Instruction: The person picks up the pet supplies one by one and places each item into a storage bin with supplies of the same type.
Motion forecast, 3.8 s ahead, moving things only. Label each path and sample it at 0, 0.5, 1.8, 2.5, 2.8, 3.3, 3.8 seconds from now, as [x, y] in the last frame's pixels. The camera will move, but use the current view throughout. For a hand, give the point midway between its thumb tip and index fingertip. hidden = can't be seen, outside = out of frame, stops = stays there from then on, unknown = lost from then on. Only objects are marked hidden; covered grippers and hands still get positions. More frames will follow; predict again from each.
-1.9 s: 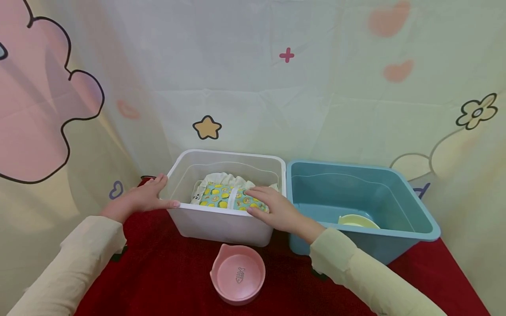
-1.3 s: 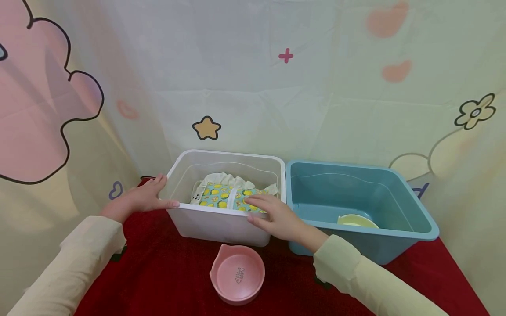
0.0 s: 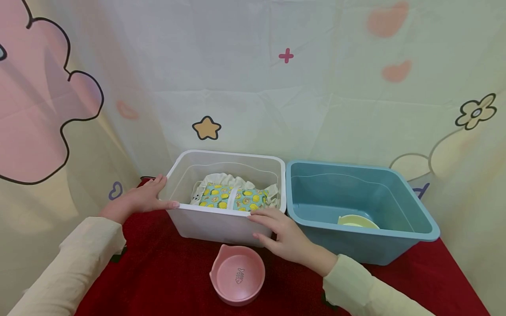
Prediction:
right hand: [253, 223] [254, 231] [256, 244] [256, 252] stops

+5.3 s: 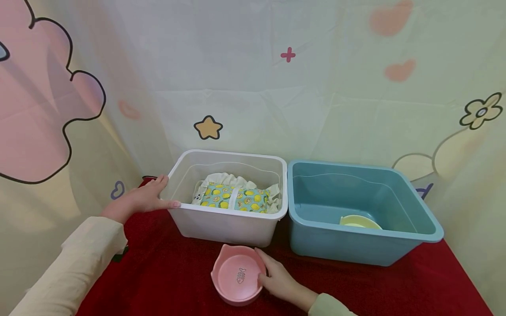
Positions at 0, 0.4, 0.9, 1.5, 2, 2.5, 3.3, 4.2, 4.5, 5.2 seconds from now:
pink cat-shaped pet bowl: [240, 275] [240, 275] [239, 275] [239, 275] [241, 276] [243, 278] [246, 278] [252, 280] stops
right hand: [259, 253] [258, 252] [259, 252] [258, 251] [261, 251] [261, 252] [264, 252] [269, 253] stops

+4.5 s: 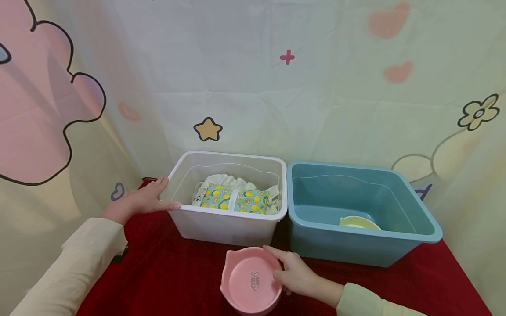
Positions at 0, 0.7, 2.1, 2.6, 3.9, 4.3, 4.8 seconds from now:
pink cat-shaped pet bowl: [252, 281] [254, 279] [265, 269] [270, 266] [280, 254] [285, 246] [289, 240]
right hand: [269, 254] [271, 251] [283, 241] [287, 238] [295, 227] [298, 219] [302, 213]

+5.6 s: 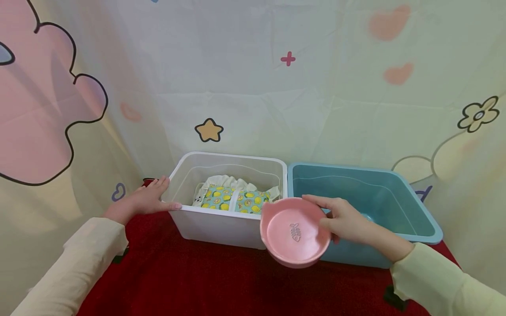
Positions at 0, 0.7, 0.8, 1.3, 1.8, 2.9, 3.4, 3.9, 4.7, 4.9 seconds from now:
pink cat-shaped pet bowl: [296, 232] [300, 222] [300, 221] [303, 216] [305, 209] [309, 198] [313, 192] [317, 188] [320, 185] [321, 184]
right hand: [309, 206] [312, 197] [313, 196] [315, 193] [316, 186] [318, 177] [322, 171] [325, 168] [329, 167] [330, 166]

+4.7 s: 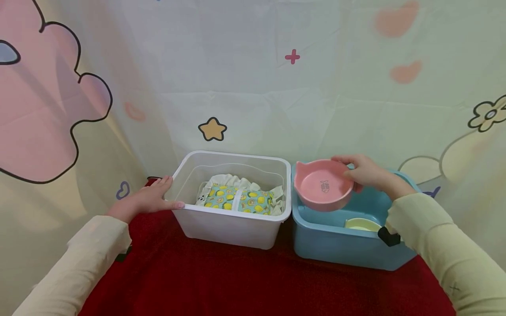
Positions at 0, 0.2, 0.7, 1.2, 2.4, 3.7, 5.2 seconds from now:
right hand: [333, 167] [335, 166] [334, 168] [335, 170] [339, 168] [333, 169] [330, 177]

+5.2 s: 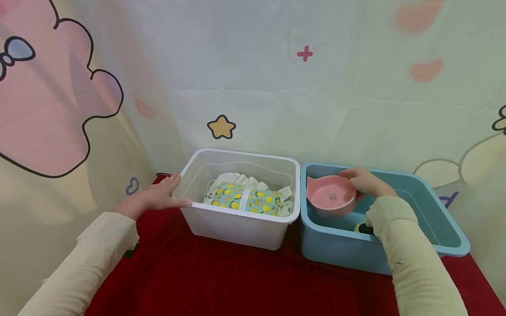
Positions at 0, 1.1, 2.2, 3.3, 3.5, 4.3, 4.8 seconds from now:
pink cat-shaped pet bowl: [332, 196] [330, 203] [330, 208] [330, 211] [330, 211] [333, 214] [333, 215]
right hand: [340, 178] [337, 183] [333, 189] [333, 191] [333, 192] [334, 195] [334, 197]

